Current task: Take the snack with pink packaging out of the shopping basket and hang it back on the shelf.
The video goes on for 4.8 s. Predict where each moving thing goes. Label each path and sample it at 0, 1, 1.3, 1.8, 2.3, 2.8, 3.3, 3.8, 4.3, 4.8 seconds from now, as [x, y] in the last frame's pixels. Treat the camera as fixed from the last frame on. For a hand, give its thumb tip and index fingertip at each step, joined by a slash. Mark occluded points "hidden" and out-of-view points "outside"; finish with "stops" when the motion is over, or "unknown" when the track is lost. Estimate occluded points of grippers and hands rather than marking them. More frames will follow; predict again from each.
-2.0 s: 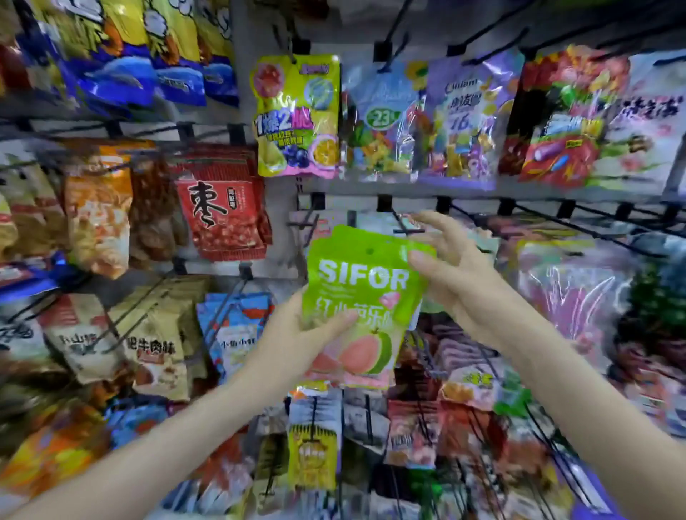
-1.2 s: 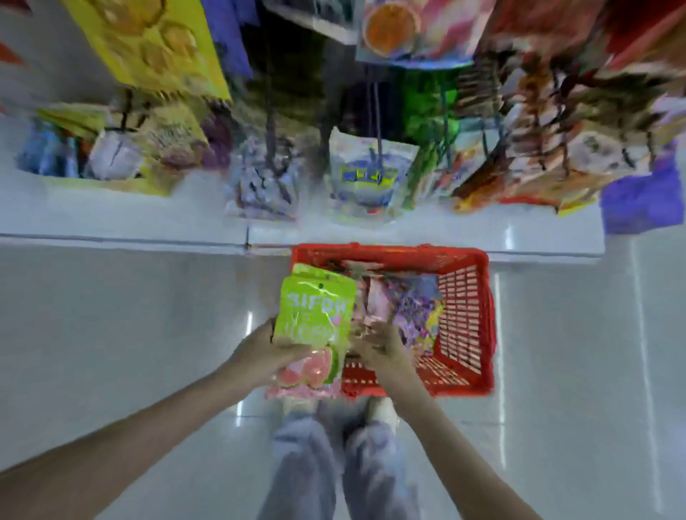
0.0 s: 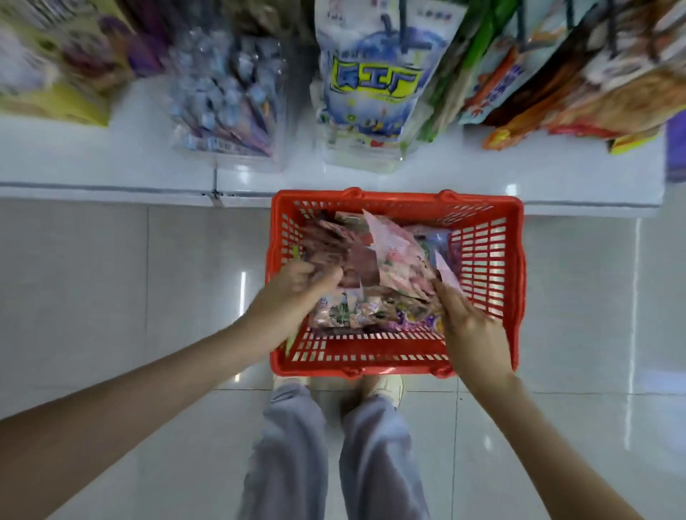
pink candy packet: [402, 257] [366, 304] hidden hidden hidden hidden hidden hidden hidden hidden
pink candy packet: [345, 261] [200, 278] hidden hidden hidden hidden hidden hidden hidden hidden
left hand: [347, 272]/[337, 273] [268, 296]/[262, 255] unknown
right hand: [447, 322]/[439, 288] [384, 314]/[367, 244] unknown

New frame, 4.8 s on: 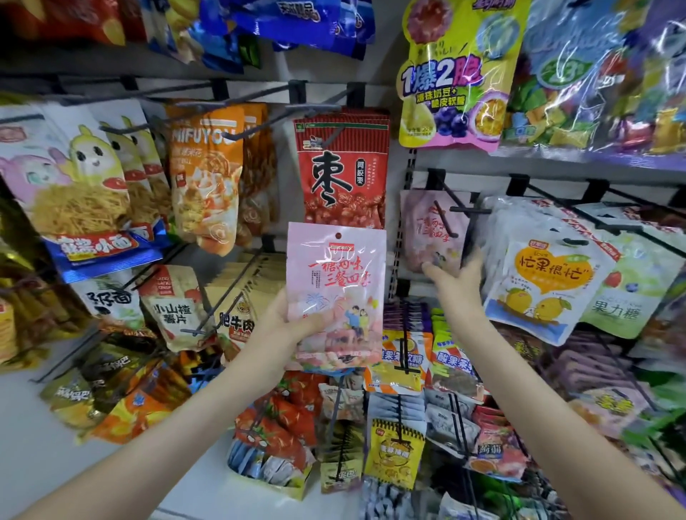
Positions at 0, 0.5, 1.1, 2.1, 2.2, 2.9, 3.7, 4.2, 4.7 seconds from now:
pink candy packet: [434, 231] [435, 207] [435, 207] hidden hidden hidden hidden hidden hidden
pink candy packet: [336, 295] [453, 290] [445, 291] [431, 230] stops
pink candy packet: outside outside outside outside outside outside outside outside [632, 514]
pink candy packet: hidden hidden hidden hidden hidden hidden outside outside [457, 448]
left hand: [333, 317]/[325, 281] [435, 298]/[414, 232] [435, 298]/[424, 237] [396, 337]/[390, 299] [406, 381]/[402, 347] outside outside outside [471, 478]/[452, 434]
right hand: [421, 260]/[469, 241] [467, 284]/[469, 246] [462, 284]/[466, 235] [421, 288]/[434, 251] [436, 351]/[441, 315] outside outside outside [641, 460]/[659, 475]

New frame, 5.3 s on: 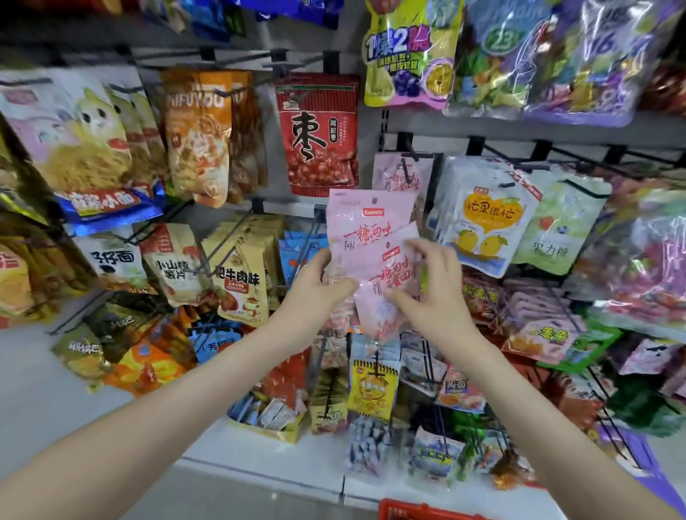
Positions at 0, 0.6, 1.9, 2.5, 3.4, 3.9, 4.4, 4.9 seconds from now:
pink candy packet: [384, 281] [413, 226] [391, 157] [391, 157] [391, 157] hidden hidden hidden
pink candy packet: [359, 231] [296, 233] [414, 241] [413, 232] [409, 230] [405, 184] [396, 200] [396, 200]
left hand: [357, 280]/[355, 252] [307, 240]/[297, 222] [399, 256]/[394, 205] [404, 232]/[390, 179] [400, 233]/[381, 174] [391, 211]/[389, 168] [406, 408]/[410, 377] outside
right hand: [386, 291]/[405, 245] [418, 220]/[452, 188] [394, 214]/[388, 218] [418, 197]/[452, 184] [413, 204]/[420, 177] [397, 191]/[405, 164] [433, 416]/[433, 386] outside

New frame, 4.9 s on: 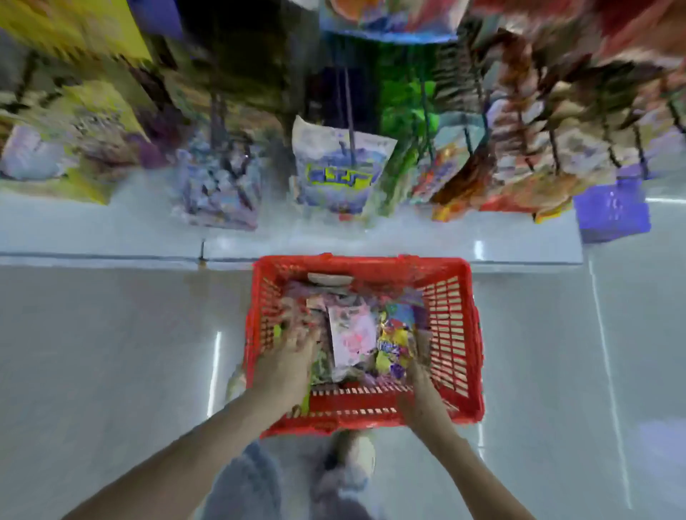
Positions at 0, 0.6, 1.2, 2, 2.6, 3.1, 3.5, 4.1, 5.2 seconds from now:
pink candy packet: [353, 335] [368, 343] hidden hidden hidden hidden hidden hidden hidden
left hand: [303, 362]/[317, 323] [307, 318]/[313, 308] unknown
right hand: [394, 393]/[411, 351] [369, 347]/[372, 342] unknown

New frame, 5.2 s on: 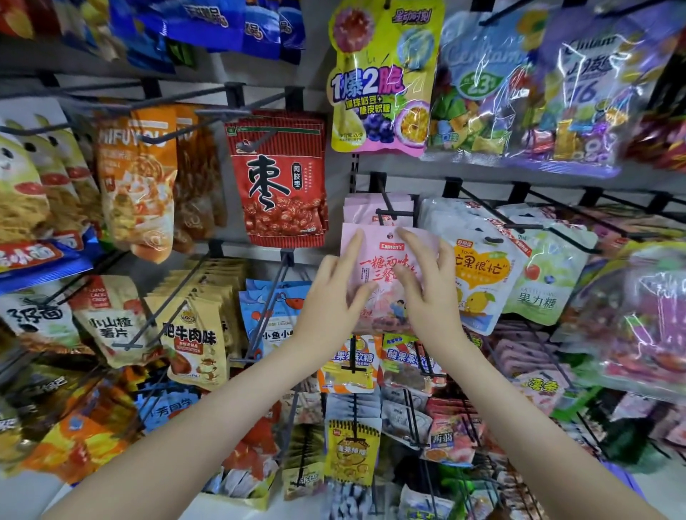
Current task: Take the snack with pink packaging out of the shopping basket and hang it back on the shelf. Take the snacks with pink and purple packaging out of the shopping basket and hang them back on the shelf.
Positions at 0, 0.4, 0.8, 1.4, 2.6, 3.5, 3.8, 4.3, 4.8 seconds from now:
pink candy packet: [386, 277] [379, 275] [372, 238] [384, 256] stops
pink candy packet: hidden hidden hidden hidden outside outside outside outside [380, 279]
purple Cinlant candy packet: hidden hidden hidden hidden hidden outside outside outside [589, 263]
left hand: [374, 280]/[357, 228] [372, 282]/[350, 231] [360, 287]/[363, 239] outside outside outside outside outside [378, 266]/[361, 300]
right hand: [401, 262]/[398, 228] [399, 266]/[397, 228] [384, 246]/[386, 215] outside/[431, 492] outside outside outside outside/[519, 431] [590, 237]/[598, 239]

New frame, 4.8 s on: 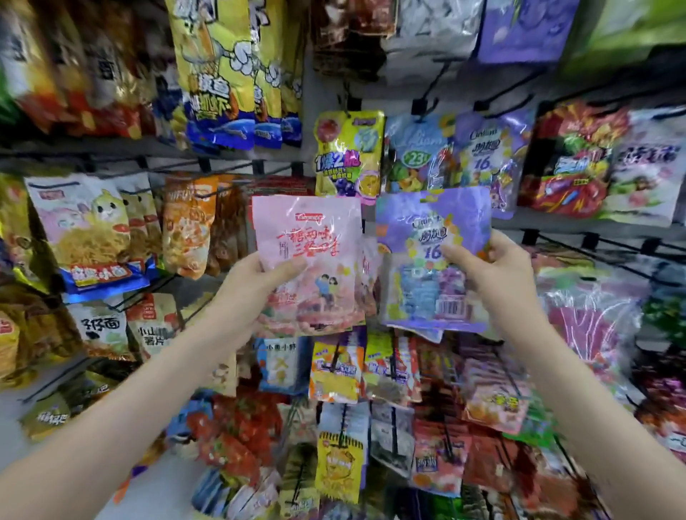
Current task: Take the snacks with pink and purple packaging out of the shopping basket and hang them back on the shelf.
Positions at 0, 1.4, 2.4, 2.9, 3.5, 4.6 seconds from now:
pink candy packet: [309, 264] [336, 147] [330, 167] [314, 185] [334, 306] [370, 313]
pink candy packet: hidden hidden hidden hidden [385, 286] [299, 320]
purple Cinlant candy packet: [433, 259] [395, 173] [427, 160] [418, 157] [412, 161] [412, 161]
left hand: [307, 256]/[298, 274] [363, 157]/[359, 151] [336, 161]/[331, 145] [320, 185]/[316, 174] [327, 309]/[333, 297] [295, 313]/[294, 302]
right hand: [440, 247]/[449, 248] [397, 164]/[424, 111] [450, 150]/[444, 115] [423, 168]/[436, 133] [365, 293]/[355, 300] [377, 300]/[373, 294]

